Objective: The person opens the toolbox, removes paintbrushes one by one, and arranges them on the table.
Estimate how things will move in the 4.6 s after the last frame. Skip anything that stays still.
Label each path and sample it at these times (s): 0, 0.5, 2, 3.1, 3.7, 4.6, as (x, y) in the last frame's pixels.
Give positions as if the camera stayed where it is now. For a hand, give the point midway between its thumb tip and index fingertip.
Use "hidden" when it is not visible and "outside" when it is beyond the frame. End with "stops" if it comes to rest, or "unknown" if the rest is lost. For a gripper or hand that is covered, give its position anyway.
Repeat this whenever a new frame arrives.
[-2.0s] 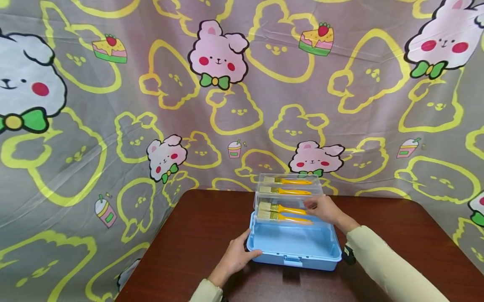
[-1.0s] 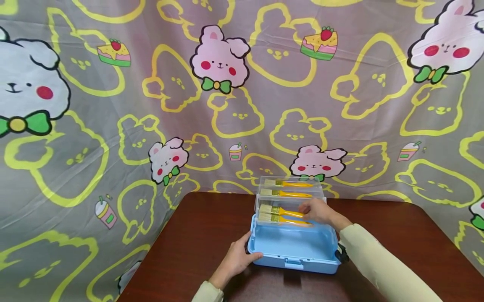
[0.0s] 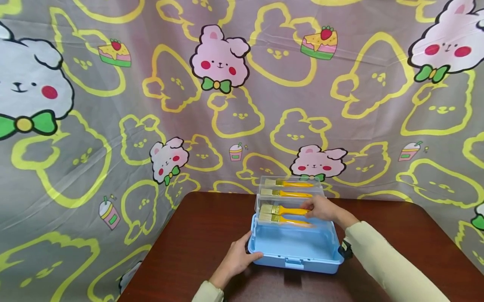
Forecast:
yellow-handled paintbrush: (284, 211) (285, 211) (320, 208) (365, 218) (363, 224) (358, 231)
right hand: (302, 214) (300, 216) (344, 213) (394, 226) (383, 235) (378, 249)

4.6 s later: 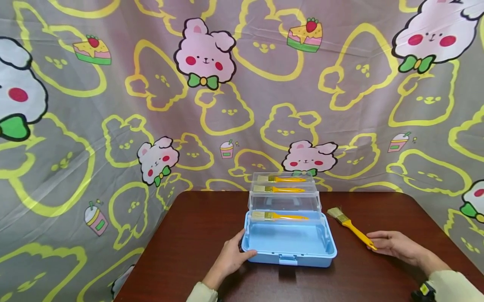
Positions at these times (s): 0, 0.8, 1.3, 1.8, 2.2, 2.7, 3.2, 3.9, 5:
yellow-handled paintbrush: (350, 226) (343, 227) stops
right hand: (370, 242) (356, 247) (352, 247) (354, 247) (354, 232) (335, 211) (312, 201) (297, 205) (295, 215)

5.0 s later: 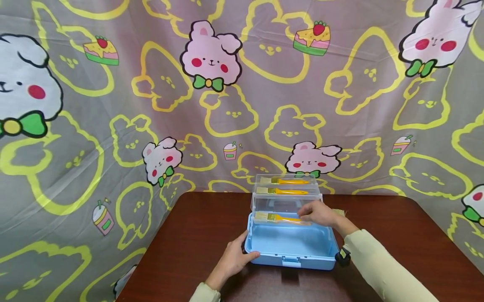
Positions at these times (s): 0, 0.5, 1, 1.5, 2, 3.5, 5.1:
yellow-handled paintbrush: (281, 218) (281, 218) (282, 216) (282, 216) (282, 215) (320, 204) (373, 218)
right hand: (299, 218) (299, 218) (298, 218) (295, 219) (295, 217) (341, 213) (397, 230)

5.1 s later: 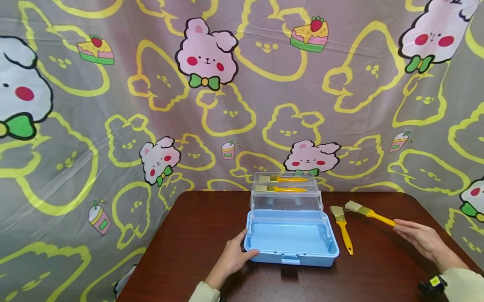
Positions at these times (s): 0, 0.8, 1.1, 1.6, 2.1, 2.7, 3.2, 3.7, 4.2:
yellow-handled paintbrush: (372, 214) (370, 222) (370, 225) (365, 228) (363, 228) stops

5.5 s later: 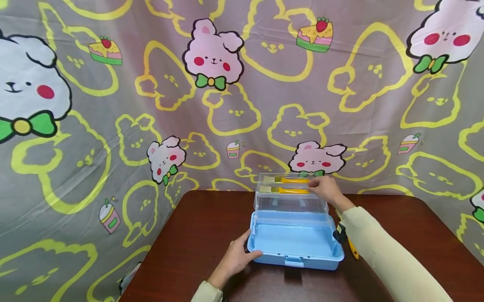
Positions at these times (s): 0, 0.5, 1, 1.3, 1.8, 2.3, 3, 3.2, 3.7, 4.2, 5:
yellow-handled paintbrush: (284, 190) (284, 191) (283, 191) (283, 191) (283, 192) (283, 191) (283, 191) (283, 192) (288, 191) (305, 190) (345, 196)
right hand: (308, 188) (305, 190) (305, 190) (304, 192) (303, 193) (304, 190) (299, 194) (299, 196) (307, 195) (328, 200) (371, 209)

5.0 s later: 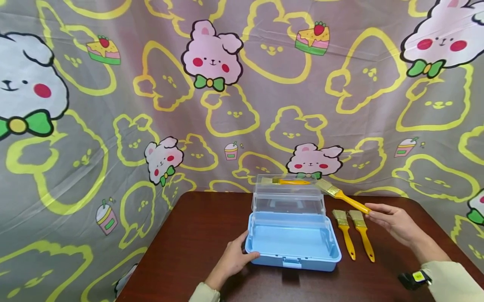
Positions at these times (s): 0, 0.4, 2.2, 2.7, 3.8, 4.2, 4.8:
yellow-handled paintbrush: (343, 197) (362, 204) (385, 232) (383, 233) stops
right hand: (368, 209) (389, 219) (403, 254) (397, 255) (396, 255) (398, 253) (381, 218)

